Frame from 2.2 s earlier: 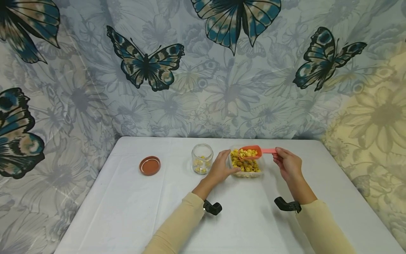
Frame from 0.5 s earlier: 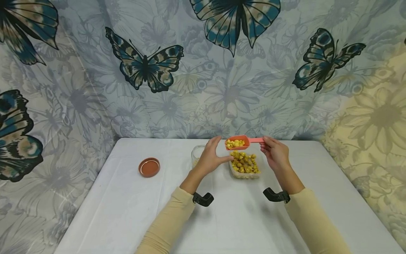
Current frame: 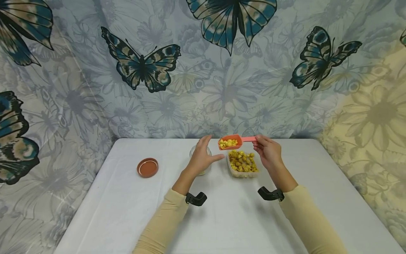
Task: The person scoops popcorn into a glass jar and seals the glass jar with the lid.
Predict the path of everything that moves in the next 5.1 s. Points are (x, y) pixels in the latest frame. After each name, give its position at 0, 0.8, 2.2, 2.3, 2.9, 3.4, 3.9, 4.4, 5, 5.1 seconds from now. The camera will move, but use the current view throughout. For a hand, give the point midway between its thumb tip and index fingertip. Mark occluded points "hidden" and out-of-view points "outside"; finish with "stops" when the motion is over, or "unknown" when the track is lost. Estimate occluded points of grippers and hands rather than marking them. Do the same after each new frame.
pink plastic scoop: (233, 142) (224, 144) (220, 145) stops
left hand: (224, 145) (211, 147) (205, 155) stops
right hand: (263, 135) (252, 137) (247, 136) (247, 135) (238, 127) (237, 126) (241, 129) (243, 131) stops

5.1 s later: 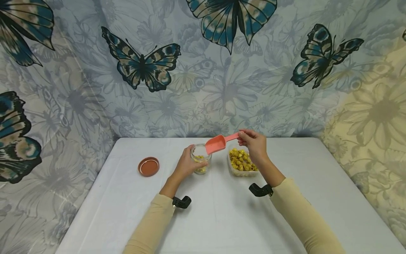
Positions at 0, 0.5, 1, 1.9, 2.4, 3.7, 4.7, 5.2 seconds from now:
pink plastic scoop: (218, 143) (222, 142) (227, 140) (237, 137) (243, 137) (251, 148) (258, 155) (257, 154)
left hand: (206, 154) (206, 153) (206, 149) (220, 142) (230, 145) (239, 158) stops
right hand: (245, 131) (249, 130) (255, 128) (265, 125) (273, 124) (277, 132) (267, 139) (264, 139)

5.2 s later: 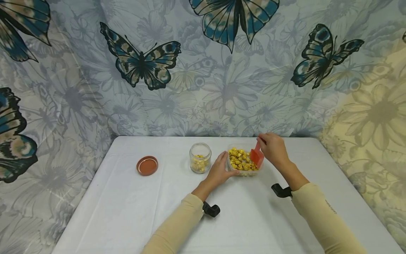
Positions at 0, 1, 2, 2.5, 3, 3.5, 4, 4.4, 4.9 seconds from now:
pink plastic scoop: (256, 154) (257, 159) (251, 162) (253, 159) (253, 158) (253, 158) stops
right hand: (264, 139) (268, 140) (274, 154) (281, 154) (282, 154) (282, 153) (283, 152) stops

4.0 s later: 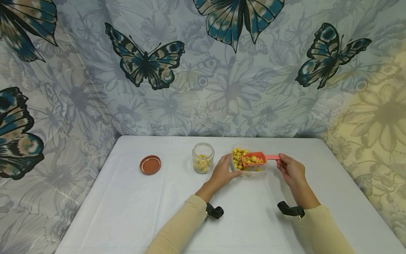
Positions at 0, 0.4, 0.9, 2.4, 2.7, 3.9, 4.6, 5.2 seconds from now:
pink plastic scoop: (257, 159) (258, 157) (257, 156) (255, 152) (255, 152) (242, 145) (234, 143) (227, 143)
right hand: (287, 153) (287, 152) (287, 151) (285, 146) (285, 145) (270, 137) (261, 135) (255, 135)

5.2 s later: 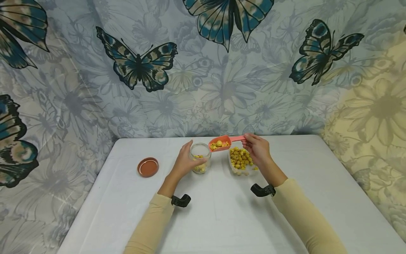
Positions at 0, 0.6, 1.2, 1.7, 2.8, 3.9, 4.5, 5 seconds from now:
right hand: (250, 134) (248, 134) (247, 131) (237, 125) (234, 125) (239, 126) (242, 128) (244, 128)

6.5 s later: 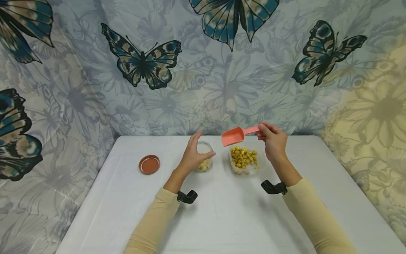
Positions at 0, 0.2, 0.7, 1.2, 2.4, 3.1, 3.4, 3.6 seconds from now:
pink plastic scoop: (236, 135) (237, 135) (241, 136) (246, 137) (254, 146) (257, 150) stops
right hand: (266, 123) (268, 122) (272, 124) (277, 124) (282, 131) (282, 134) stops

